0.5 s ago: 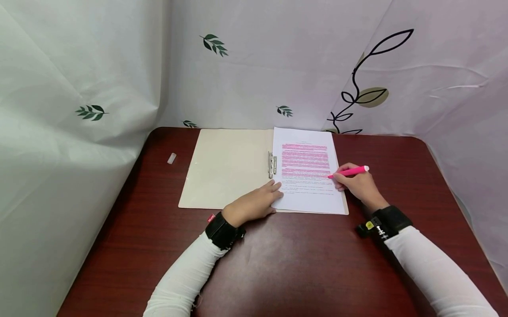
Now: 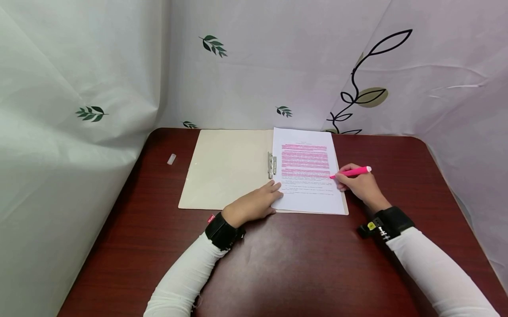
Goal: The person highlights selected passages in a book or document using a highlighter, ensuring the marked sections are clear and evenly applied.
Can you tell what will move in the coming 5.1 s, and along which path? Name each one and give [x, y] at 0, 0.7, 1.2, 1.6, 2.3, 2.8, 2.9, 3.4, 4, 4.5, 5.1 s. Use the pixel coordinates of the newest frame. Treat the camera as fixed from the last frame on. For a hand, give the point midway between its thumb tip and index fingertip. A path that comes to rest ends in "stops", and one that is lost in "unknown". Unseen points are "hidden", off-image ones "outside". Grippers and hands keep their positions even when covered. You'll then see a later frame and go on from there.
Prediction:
pink highlighter: [352, 173] [363, 167] [360, 155] [334, 153] [306, 166] [302, 168] stops
right hand: [337, 176] [346, 167] [340, 152] [315, 151] [291, 169] [287, 172] stops

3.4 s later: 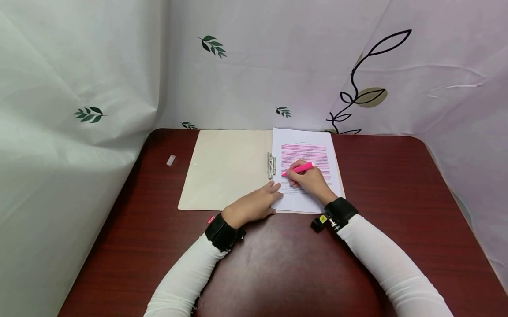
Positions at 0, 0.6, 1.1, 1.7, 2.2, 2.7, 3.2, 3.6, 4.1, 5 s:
pink highlighter: [299, 169] [299, 169] [299, 170] [300, 169] [302, 169] [303, 169] [304, 170] [304, 169] [306, 169] [310, 170]
right hand: [286, 174] [285, 174] [285, 174] [286, 174] [288, 174] [289, 174] [289, 175] [291, 175] [292, 174] [296, 175]

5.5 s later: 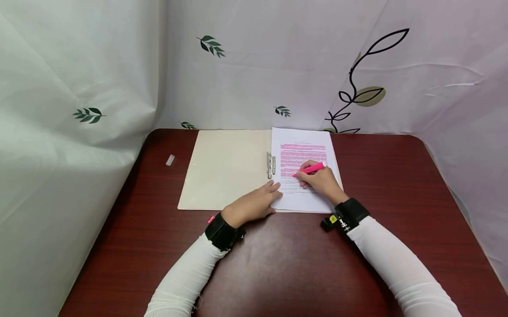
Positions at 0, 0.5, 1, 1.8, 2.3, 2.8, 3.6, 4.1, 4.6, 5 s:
pink highlighter: [310, 169] [312, 169] [313, 169] [317, 170] [318, 170] [320, 170] [322, 170] stops
right hand: [296, 175] [297, 175] [300, 175] [303, 175] [305, 175] [306, 175] [309, 176] stops

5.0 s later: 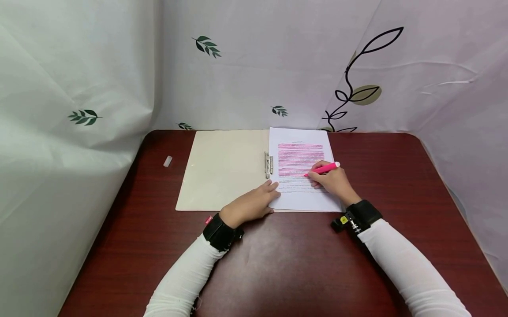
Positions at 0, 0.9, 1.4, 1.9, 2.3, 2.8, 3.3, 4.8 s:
pink highlighter: [323, 169] [327, 169] [329, 169] [333, 170] [334, 170] [337, 170] [339, 170] [346, 171]
right hand: [309, 174] [312, 174] [315, 174] [317, 174] [319, 175] [322, 175] [325, 175] [331, 175]

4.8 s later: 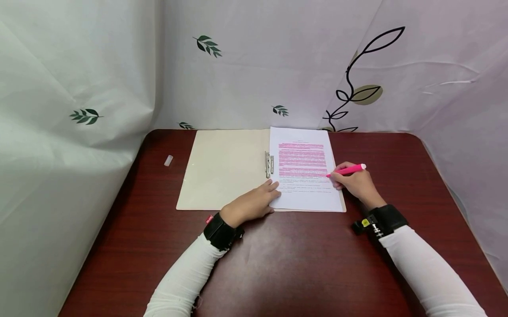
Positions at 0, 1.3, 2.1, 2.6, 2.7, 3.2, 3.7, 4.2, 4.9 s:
pink highlighter: [347, 171] [328, 163] [303, 165] [296, 168] [296, 167] [295, 168] [297, 168] [298, 168] [301, 168]
right hand: [332, 175] [312, 166] [289, 170] [283, 173] [283, 173] [282, 174] [284, 174] stops

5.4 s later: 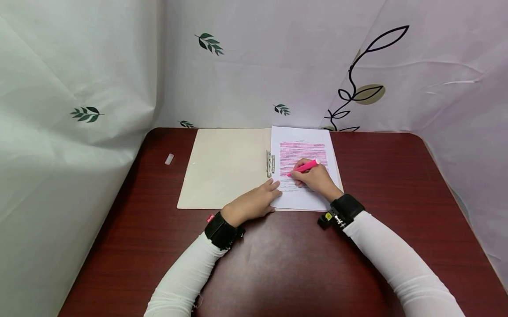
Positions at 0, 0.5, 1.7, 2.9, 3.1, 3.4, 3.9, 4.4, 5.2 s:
pink highlighter: [304, 167] [306, 167] [312, 168] [318, 168] [319, 168] [321, 169] [324, 169] [327, 169] [332, 170]
right hand: [291, 174] [293, 174] [298, 174] [305, 174] [306, 174] [307, 175] [310, 175] [313, 175] [317, 175]

